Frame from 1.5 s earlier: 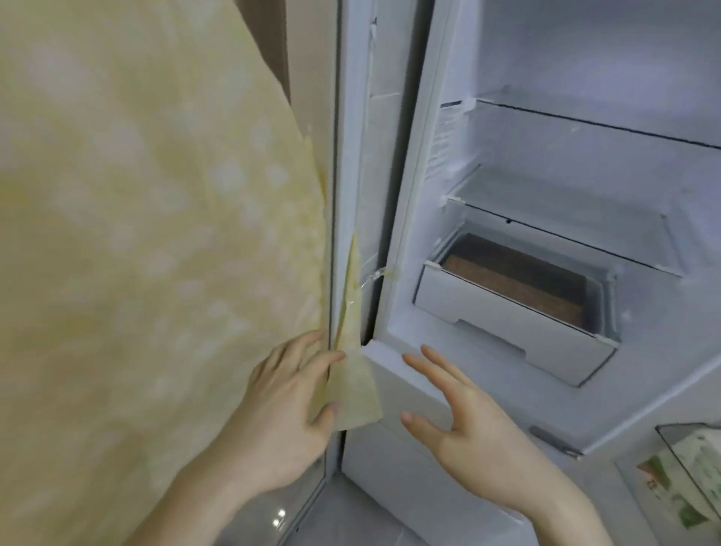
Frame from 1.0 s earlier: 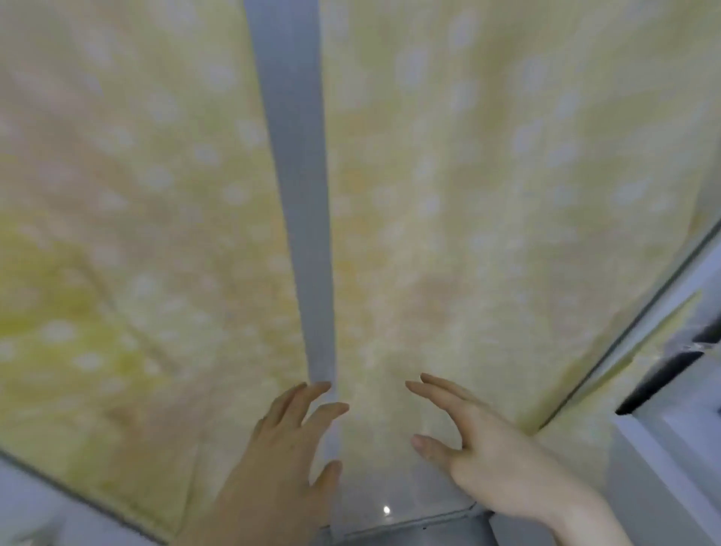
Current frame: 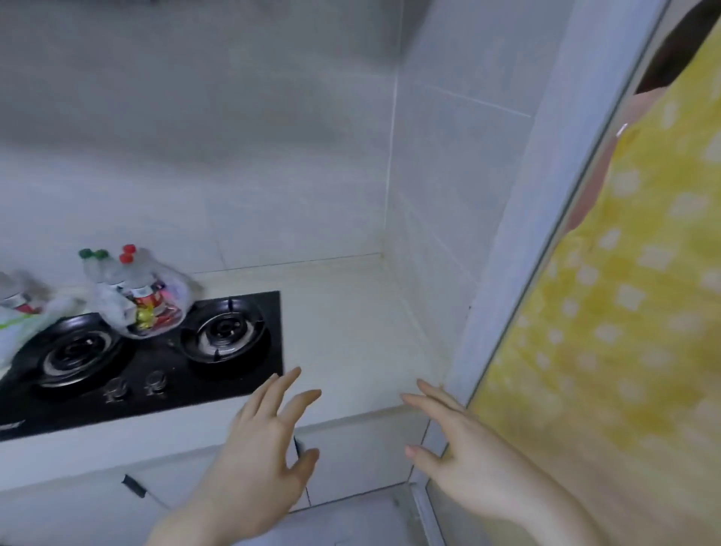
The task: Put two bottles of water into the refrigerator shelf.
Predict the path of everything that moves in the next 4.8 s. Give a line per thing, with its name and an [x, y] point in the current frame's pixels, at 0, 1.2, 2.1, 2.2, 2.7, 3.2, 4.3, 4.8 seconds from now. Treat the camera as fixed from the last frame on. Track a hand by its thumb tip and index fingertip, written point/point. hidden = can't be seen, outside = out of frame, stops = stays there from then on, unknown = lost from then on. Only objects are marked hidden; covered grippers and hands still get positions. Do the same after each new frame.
left hand: [319, 445]/[319, 383] outside outside outside outside outside outside outside
right hand: [406, 441]/[400, 385] [44, 390]/[41, 351] outside outside outside outside outside outside

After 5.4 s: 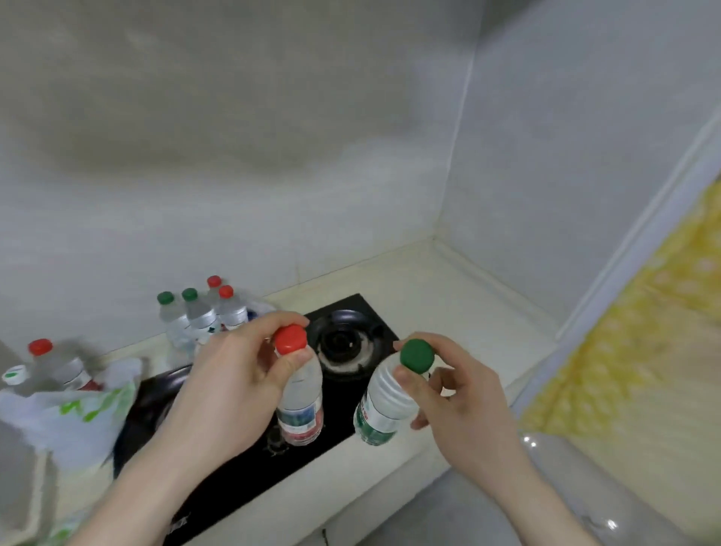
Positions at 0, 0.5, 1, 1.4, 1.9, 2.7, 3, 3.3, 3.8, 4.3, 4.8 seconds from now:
red-capped water bottle: [297, 391] [648, 383] outside outside hidden hidden hidden hidden hidden hidden hidden
green-capped water bottle: [390, 395] outside outside outside hidden hidden hidden hidden hidden hidden hidden
left hand: [310, 351]/[310, 329] [690, 353]/[706, 338] outside outside unknown
right hand: [399, 371]/[398, 351] outside outside unknown

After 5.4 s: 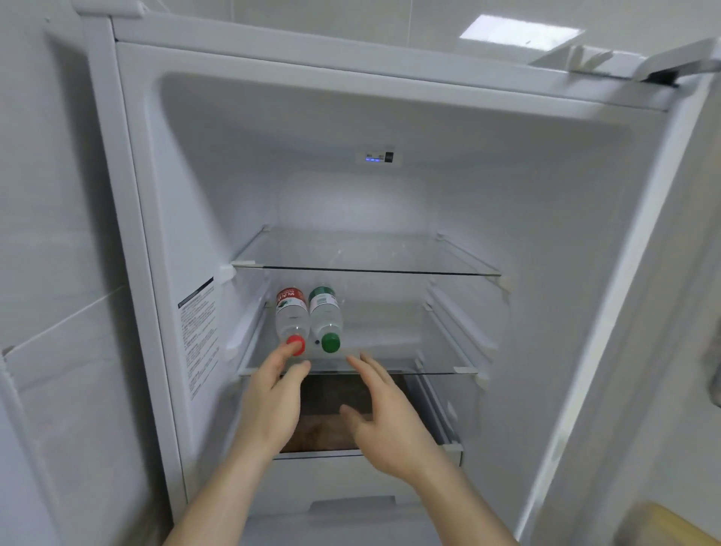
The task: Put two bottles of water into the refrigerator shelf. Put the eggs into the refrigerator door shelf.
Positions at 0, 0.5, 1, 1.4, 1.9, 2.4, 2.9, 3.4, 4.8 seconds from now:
left hand: [303, 359]/[306, 334] [364, 490]/[379, 455] outside unknown
right hand: [343, 403]/[348, 349] outside/[444, 474] outside unknown

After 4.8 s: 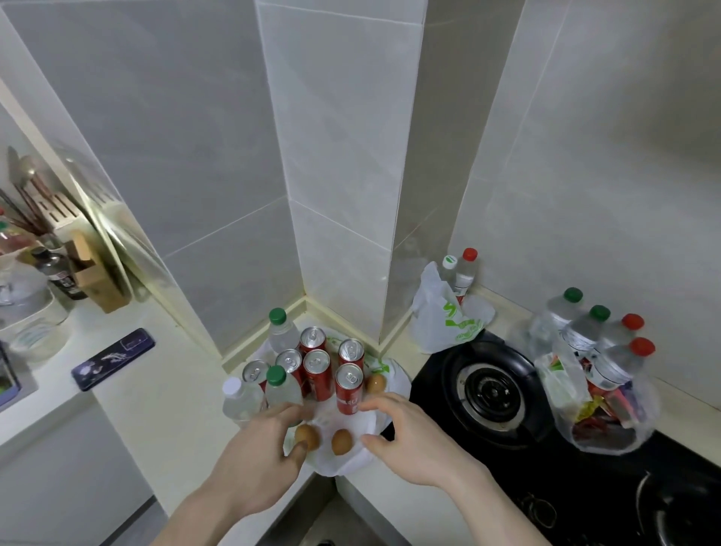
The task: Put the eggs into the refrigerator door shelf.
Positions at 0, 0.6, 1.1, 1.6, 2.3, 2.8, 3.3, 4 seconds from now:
brown egg: [306, 437] hidden hidden [314, 430] [533, 535] hidden hidden hidden
brown egg: [342, 441] [341, 441] [343, 444] [347, 432] outside hidden hidden hidden
left hand: [304, 443]/[318, 419] [305, 440]/[311, 436] [296, 441]/[316, 413] [305, 442]/[315, 433] outside unknown
right hand: [364, 430]/[358, 401] [347, 432]/[336, 417] [347, 450]/[339, 435] [331, 437]/[346, 419] outside unknown

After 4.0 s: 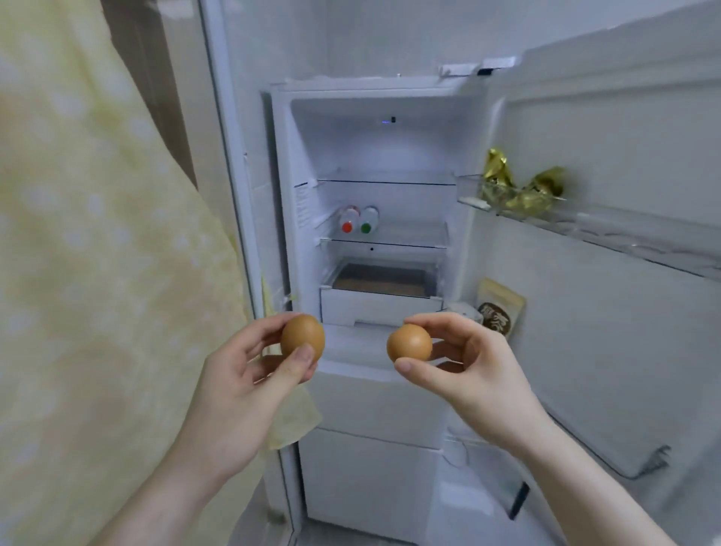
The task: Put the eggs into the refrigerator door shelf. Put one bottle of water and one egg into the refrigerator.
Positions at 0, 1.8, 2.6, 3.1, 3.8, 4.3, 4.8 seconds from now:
brown egg: [302, 337] [655, 194] [651, 214] [649, 195] hidden hidden hidden
brown egg: [409, 344] hidden [706, 244] hidden hidden hidden hidden
left hand: [307, 356]/[306, 322] [662, 212]/[659, 193] [663, 213]/[660, 218] [436, 212]/[468, 183] [90, 475]/[107, 415] outside unknown

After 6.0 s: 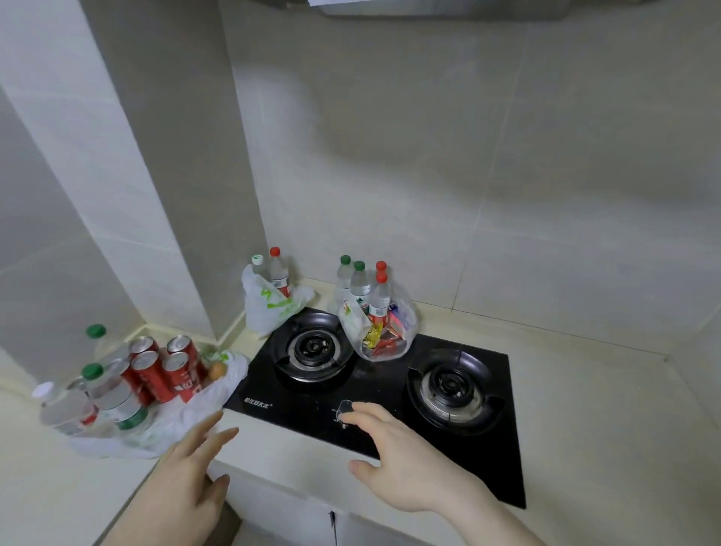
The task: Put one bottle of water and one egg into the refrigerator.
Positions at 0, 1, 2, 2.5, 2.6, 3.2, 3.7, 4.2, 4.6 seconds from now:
brown egg: [217, 370] [217, 370] [215, 376] [215, 373] [215, 370] [228, 346] [340, 386] outside hidden
green-capped water bottle: [115, 397] hidden [112, 382] [109, 382] [110, 381] [122, 335] [251, 353] outside hidden
left hand: [223, 492]/[238, 443] [122, 366]/[146, 341] [98, 374]/[118, 366] [95, 376]/[101, 362] [96, 376]/[101, 363] [128, 328]/[128, 315] [257, 353]/[264, 334] outside unknown
right hand: [351, 457]/[339, 408] [208, 377]/[215, 359] [219, 379]/[221, 360] [209, 373]/[215, 372] [208, 370]/[216, 368] [215, 346]/[230, 340] [324, 391]/[342, 380] unknown

